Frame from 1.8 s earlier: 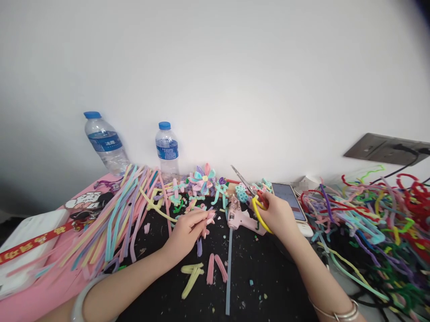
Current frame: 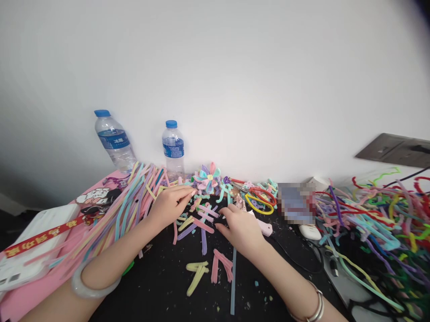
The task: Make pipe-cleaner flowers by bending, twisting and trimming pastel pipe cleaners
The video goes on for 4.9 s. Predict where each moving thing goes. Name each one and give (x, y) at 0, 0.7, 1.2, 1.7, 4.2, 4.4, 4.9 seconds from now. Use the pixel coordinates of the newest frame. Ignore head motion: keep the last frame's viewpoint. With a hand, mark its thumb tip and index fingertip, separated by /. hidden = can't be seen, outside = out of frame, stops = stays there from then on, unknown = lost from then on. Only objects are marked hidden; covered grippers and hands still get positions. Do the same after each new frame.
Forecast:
left hand: (191, 194)/(198, 193) (189, 195)/(196, 194) (189, 193)/(189, 200) (196, 205)/(193, 208) (144, 191)/(137, 196) (147, 183)/(146, 185) (211, 203)/(211, 208)
right hand: (220, 223)/(222, 218) (230, 209)/(225, 207) (228, 254)/(232, 266) (226, 232)/(232, 241) (237, 218)/(244, 225) (238, 217)/(244, 225) (222, 220)/(231, 231)

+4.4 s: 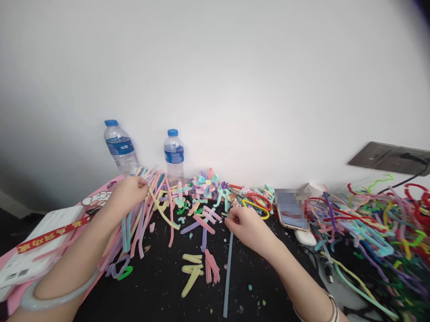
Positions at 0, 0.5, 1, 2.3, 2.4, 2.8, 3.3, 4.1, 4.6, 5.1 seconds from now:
long lavender pipe cleaner: hidden (213, 214) (252, 249) (252, 243) (248, 244) (242, 253) (243, 252) (240, 259) stops
short folded pink pipe cleaner: (208, 267) (208, 267) (208, 267) (205, 219) (203, 219) (205, 222) stops
left hand: (149, 187)/(147, 189) (207, 206)/(207, 210) (212, 218)/(213, 226) (208, 221)/(209, 223) (207, 219)/(207, 225) (207, 219)/(207, 227) (205, 217)/(205, 225) (206, 218)/(207, 226) (207, 219)/(209, 224) (207, 219)/(208, 229)
right hand: (232, 220)/(237, 228) (216, 222)/(225, 233) (222, 232)/(220, 230) (239, 225)/(231, 215) (236, 227)/(227, 219) (227, 236)/(217, 230) (231, 236)/(222, 228) (226, 241)/(215, 232) (224, 243)/(213, 235) (223, 244)/(212, 236)

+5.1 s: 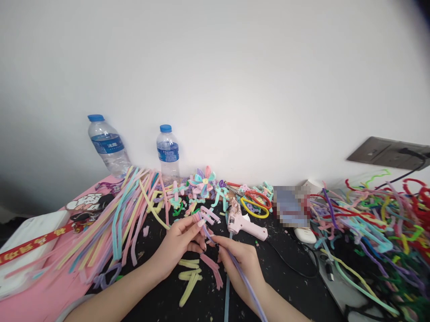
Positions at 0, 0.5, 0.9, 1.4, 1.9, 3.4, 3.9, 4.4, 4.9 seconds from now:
long lavender pipe cleaner: (238, 266) (238, 266) (239, 270) (240, 273) (244, 274) (258, 212) (250, 224) (248, 228) (256, 245)
short folded pink pipe cleaner: (201, 225) (199, 224) (198, 225) (198, 227) (200, 229) (207, 262) (206, 271) stops
left hand: (205, 221)/(206, 232) (206, 223)/(206, 235) (208, 226)/(206, 237) (209, 231)/(209, 238) (209, 232)/(208, 238) (214, 267)/(189, 277) (210, 252)/(201, 260) (212, 254)/(210, 258) (212, 256)/(209, 263)
right hand: (222, 248)/(211, 239) (221, 248)/(209, 239) (220, 249)/(210, 240) (215, 253)/(212, 265) (218, 253)/(216, 265) (238, 227)/(239, 242) (222, 241)/(224, 257) (218, 245)/(220, 260) (224, 241)/(230, 260)

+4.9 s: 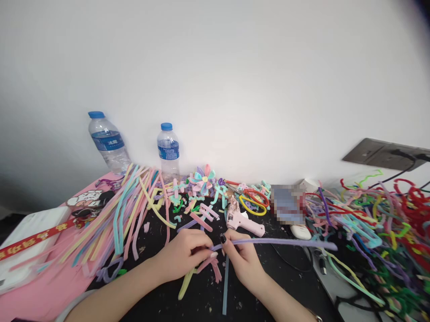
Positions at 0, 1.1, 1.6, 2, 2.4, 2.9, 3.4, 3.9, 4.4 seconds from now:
long lavender pipe cleaner: (254, 241) (245, 248) (242, 249) (240, 244) (240, 244) (238, 241) (236, 247) (226, 255) (226, 241)
left hand: (212, 251)/(209, 258) (210, 235)/(210, 229) (209, 228)/(206, 231) (210, 234)/(209, 229) (209, 235)/(209, 232) (207, 231)/(205, 235) (209, 227)/(214, 232) (213, 234)/(212, 238) (217, 255)/(208, 263)
right hand: (223, 237)/(229, 255) (222, 237)/(223, 254) (221, 237)/(221, 254) (222, 234)/(223, 251) (223, 234)/(223, 251) (224, 232)/(224, 249) (222, 235)/(222, 248) (217, 247)/(215, 257) (218, 241)/(223, 263)

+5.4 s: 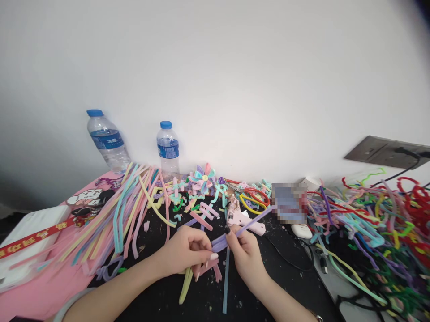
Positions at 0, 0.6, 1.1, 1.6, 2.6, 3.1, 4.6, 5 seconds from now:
long lavender pipe cleaner: (230, 236) (228, 239) (223, 246) (220, 248) (217, 236) (216, 239) (216, 237) (215, 227)
left hand: (218, 257)/(210, 263) (210, 251)/(210, 263) (217, 253)/(211, 262) (218, 259)/(209, 265) (210, 234)/(207, 240) (211, 238)/(212, 236) (207, 233)/(208, 237) (211, 232)/(213, 220)
right hand: (226, 232)/(232, 250) (224, 235)/(228, 253) (216, 241)/(221, 260) (219, 238)/(226, 260) (221, 236)/(225, 250) (221, 237)/(224, 249) (219, 232)/(217, 234) (226, 227)/(225, 228)

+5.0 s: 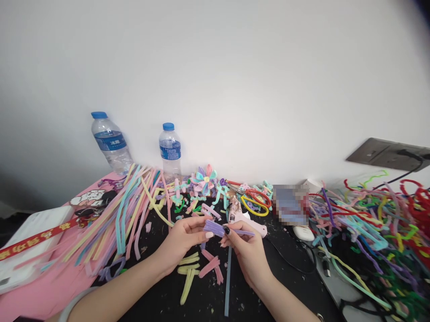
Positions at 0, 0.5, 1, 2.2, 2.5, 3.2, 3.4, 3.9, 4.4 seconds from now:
long lavender pipe cleaner: (216, 229) (211, 228) (207, 228) (204, 226) (201, 226) (209, 260) (207, 273) (220, 236) (219, 234)
left hand: (213, 233)/(214, 221) (208, 221)/(211, 233) (212, 226)/(213, 233) (209, 222)/(209, 232) (211, 227)/(207, 236) (216, 280)/(211, 285) (212, 297)/(201, 303) (216, 246)/(214, 255) (211, 242)/(215, 245)
right hand: (227, 229)/(226, 230) (223, 236)/(221, 235) (223, 240)/(220, 241) (221, 243)/(224, 254) (220, 245)/(222, 257) (215, 252)/(222, 260) (209, 268)/(218, 272) (229, 229)/(231, 244) (225, 232)/(228, 246)

